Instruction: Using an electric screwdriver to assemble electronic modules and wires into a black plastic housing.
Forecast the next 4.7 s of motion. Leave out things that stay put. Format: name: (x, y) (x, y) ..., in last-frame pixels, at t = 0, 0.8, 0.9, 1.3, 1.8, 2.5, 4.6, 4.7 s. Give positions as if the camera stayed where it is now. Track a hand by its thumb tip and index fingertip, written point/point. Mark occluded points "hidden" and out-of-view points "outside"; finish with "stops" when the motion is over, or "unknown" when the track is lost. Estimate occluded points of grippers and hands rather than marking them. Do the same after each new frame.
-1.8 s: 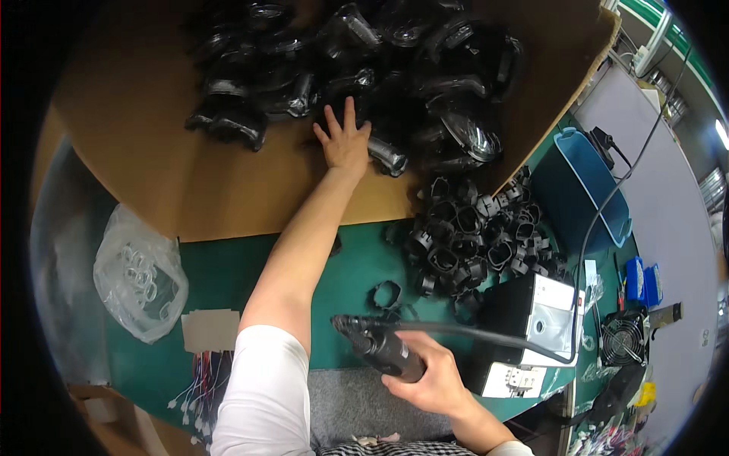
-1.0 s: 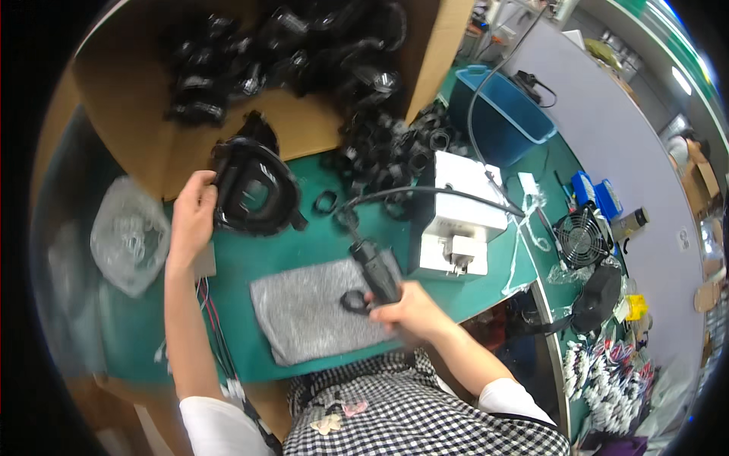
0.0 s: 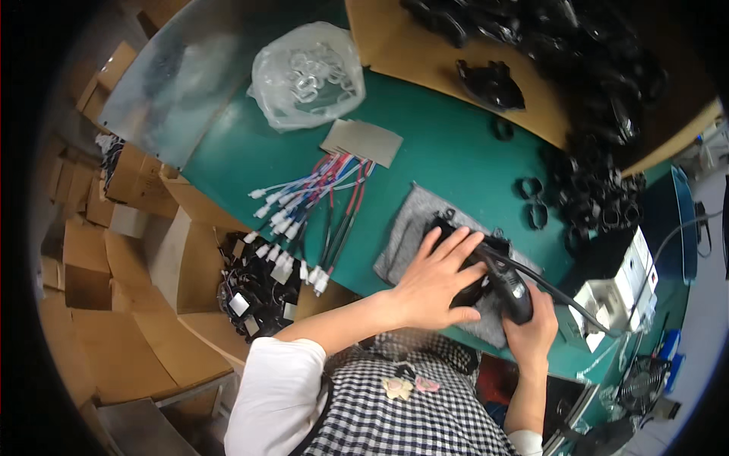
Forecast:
black electric screwdriver: (509, 288) (506, 269) (502, 264) (498, 254) (517, 260) (529, 269) (546, 294) (553, 301)
black plastic housing: (465, 260) (476, 283) (476, 283) (476, 283) (476, 283) (468, 274) (477, 277) (477, 277)
small clear plastic lens: hidden hidden hidden (333, 137) (473, 255) (467, 272) (472, 276) (472, 276)
left hand: (475, 309)/(480, 263) (292, 95)/(292, 79) (288, 87)/(290, 72) (342, 140)/(339, 126) (468, 244)/(466, 238) (461, 263)/(461, 255) (453, 275)/(446, 215) (435, 242)/(426, 190)
right hand: (509, 314)/(527, 281) (501, 300)/(521, 282) (499, 296)/(518, 279) (494, 288)/(513, 276) (511, 292)/(532, 276) (517, 297)/(538, 280) (504, 315)/(526, 284) (513, 321)/(535, 289)

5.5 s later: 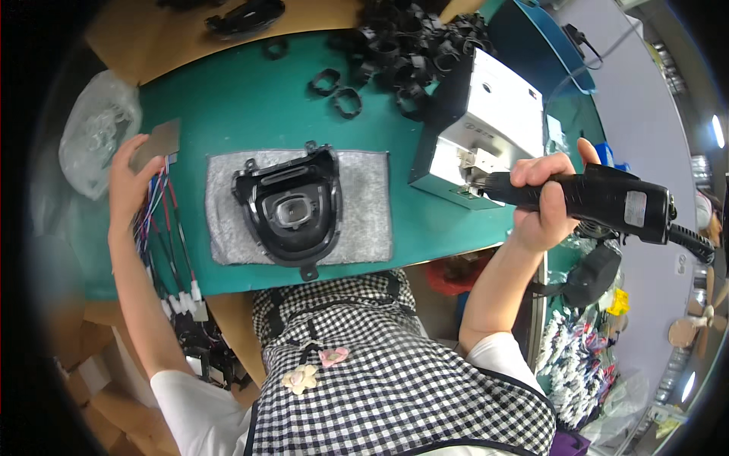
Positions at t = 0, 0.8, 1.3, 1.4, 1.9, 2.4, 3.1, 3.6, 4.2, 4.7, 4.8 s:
black electric screwdriver: (592, 199) (569, 202) (546, 203) (534, 196) (451, 124) (426, 112) (581, 176) (422, 178) (311, 212) (389, 75) (371, 78)
black plastic housing: (290, 209) (290, 209) (290, 209) (306, 210) (307, 211) (308, 211) (329, 207) (339, 202) (330, 204) (85, 314) (121, 336)
square LED board with wires: (157, 144) (89, 115) (262, 206) (294, 204) (308, 204) (310, 205) (326, 198) (340, 199) (334, 200) hidden hidden
left hand: (153, 158)/(144, 137) (107, 124)/(94, 101) (274, 242)/(240, 158) (311, 236)/(277, 173) (325, 237)/(300, 175) (327, 236)/(306, 176) (331, 234)/(299, 160) (340, 233)/(319, 170) (339, 235)/(316, 170) (105, 324)/(90, 297) (128, 347)/(125, 330)
right hand: (553, 186)/(586, 137) (565, 199)/(569, 148) (536, 207)/(540, 128) (517, 200)/(525, 113) (370, 144)/(412, 65) (340, 227)/(319, 98) (558, 162)/(575, 129) (370, 215)/(439, 69) (312, 284)/(252, 174) (362, 107)/(382, 94) (361, 112)/(382, 91)

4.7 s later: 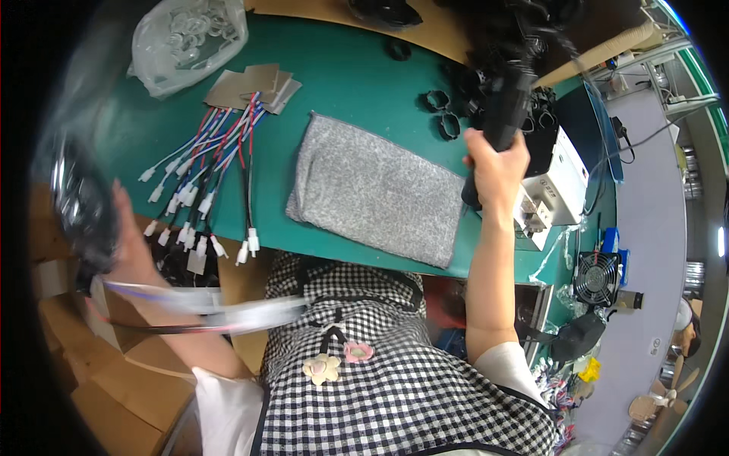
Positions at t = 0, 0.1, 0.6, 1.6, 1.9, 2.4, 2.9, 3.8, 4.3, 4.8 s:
black electric screwdriver: (503, 120) (476, 113) (454, 113) (486, 185) (463, 215) (460, 213) (507, 217) (459, 177) (411, 182) (469, 211)
black plastic housing: (84, 205) (106, 252) hidden hidden hidden hidden hidden hidden hidden hidden
black plastic housing: (385, 11) (385, 11) (385, 11) (416, 182) (412, 186) (412, 186) (412, 186) (408, 190) stops
small clear plastic lens: hidden hidden hidden hidden hidden (189, 41) (378, 135) (406, 189) (405, 193) (405, 197)
black plastic ring: (448, 125) (448, 125) (454, 147) (467, 200) (472, 206) (479, 216) (486, 225) hidden hidden hidden
left hand: (103, 228)/(99, 190) (109, 266)/(112, 247) (83, 218)/(84, 214) (372, 238)/(419, 217) (202, 44)/(199, 43) (197, 45)/(197, 40) (382, 142)/(389, 123) (390, 190)/(394, 149) (395, 221)/(382, 165) (405, 217)/(406, 182)
right hand: (475, 134)/(488, 131) (460, 136)/(477, 126) (445, 140)/(467, 131) (472, 216)/(484, 194) (460, 246)/(475, 221) (455, 243)/(474, 220) (478, 241)/(493, 225) (443, 217)/(459, 182) (422, 221)/(436, 172) (438, 235)/(446, 216)

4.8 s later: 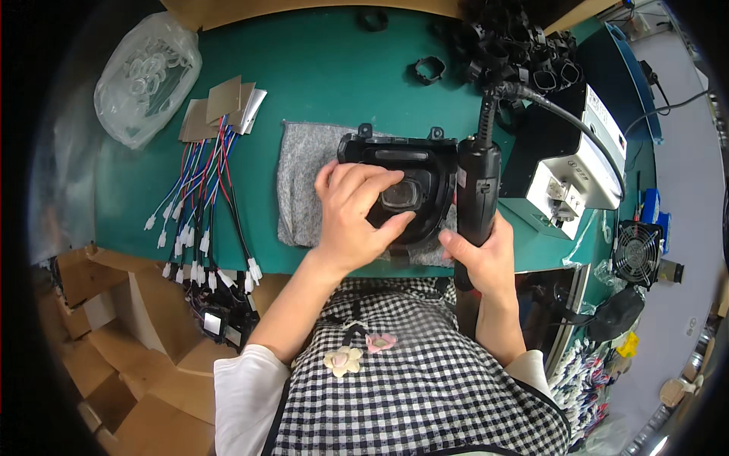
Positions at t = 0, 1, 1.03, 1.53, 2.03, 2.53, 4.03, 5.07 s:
black electric screwdriver: (476, 199) (630, 253) (641, 264) (647, 264) (629, 231) (587, 151) (558, 202) (624, 215)
square LED board with wires: hidden (228, 115) (230, 110) (112, 186) (401, 179) (410, 180) (403, 177) (401, 172)
left hand: (403, 216)/(395, 179) (237, 124)/(225, 89) (235, 130)/(225, 94) (111, 230)/(104, 138) (409, 209)/(395, 146) (415, 214)/(409, 150) (400, 211)/(382, 144) (357, 171)/(333, 143)
right hand: (440, 234)/(451, 207) (629, 262)/(641, 206) (642, 266)/(656, 213) (602, 257)/(653, 192) (621, 232)/(635, 164) (513, 160)/(551, 81) (523, 223)/(562, 87) (643, 212)/(655, 145)

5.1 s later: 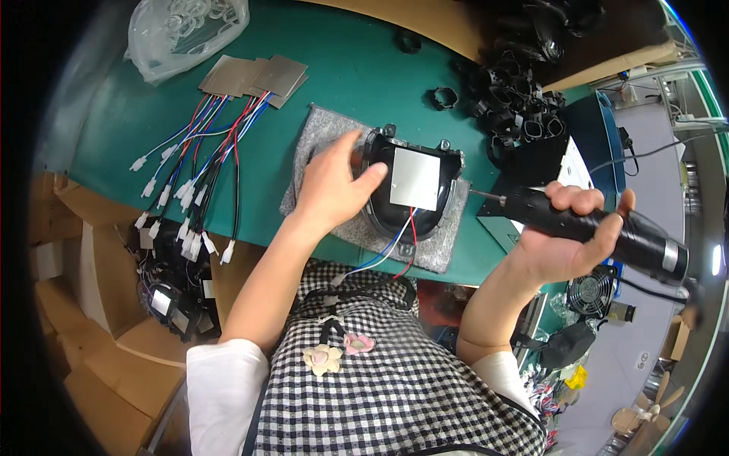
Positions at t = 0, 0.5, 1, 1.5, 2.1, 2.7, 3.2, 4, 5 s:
black electric screwdriver: (598, 228) (489, 97) (440, 79) (491, 202) (496, 189) (499, 137) (465, 184) (457, 200) (459, 201)
black plastic housing: (412, 185) (106, 265) hidden hidden hidden hidden hidden hidden hidden
black plastic housing: hidden hidden hidden (541, 46) (507, 20) (378, 11) (378, 144) (415, 181) (415, 181)
black plastic ring: (444, 98) (444, 98) (456, 136) (469, 191) (472, 188) (459, 186) (448, 184) hidden hidden
left hand: (378, 168)/(359, 138) (123, 271)/(121, 258) (82, 218)/(88, 212) (522, 75)/(539, 46) (465, 16)/(507, 5) outside (346, 146)/(316, 123) (413, 286)/(423, 234) (349, 131)/(344, 124)
right hand: (613, 221)/(624, 184) (467, 122)/(483, 109) (456, 117)/(462, 97) (469, 218)/(481, 161) (469, 207)/(477, 178) (468, 155)/(478, 142) (451, 216)/(468, 196) (451, 229)/(470, 207) (455, 232)/(470, 209)

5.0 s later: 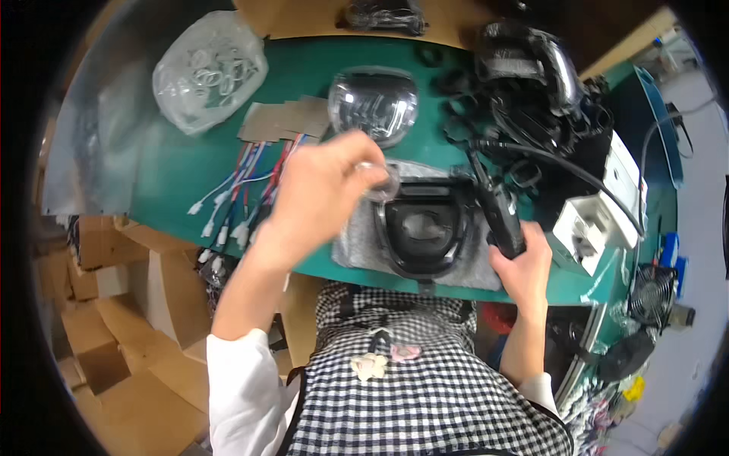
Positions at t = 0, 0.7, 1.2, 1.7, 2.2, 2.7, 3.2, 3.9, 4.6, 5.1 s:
black electric screwdriver: (501, 219) (534, 225) (411, 209) (494, 237) (532, 247) (663, 324) (651, 284) (619, 271) (584, 180) (586, 243)
black plastic housing: (425, 226) (428, 226) (427, 242) (431, 228) (436, 229) (436, 229) (436, 229) (432, 228) stops
small clear plastic lens: (379, 181) (429, 219) (430, 225) (432, 232) (435, 230) (435, 230) (435, 230) hidden hidden hidden
square LED board with wires: hidden hidden hidden hidden hidden (298, 103) (250, 148) (434, 222) stops
left hand: (371, 172)/(364, 167) (419, 214)/(418, 185) (424, 256)/(412, 206) (437, 250)/(431, 213) (380, 204)/(364, 160) (301, 128)/(293, 92) (276, 156)/(227, 103) (439, 249)/(432, 194) unknown
right hand: (499, 251)/(514, 226) (500, 269)/(519, 251) (437, 245)/(442, 208) (467, 275)/(477, 245) (496, 277)/(510, 239) (664, 309)/(693, 290) (610, 281)/(656, 218) (597, 270)/(630, 203) (512, 196)/(540, 135) (470, 284)/(482, 192)

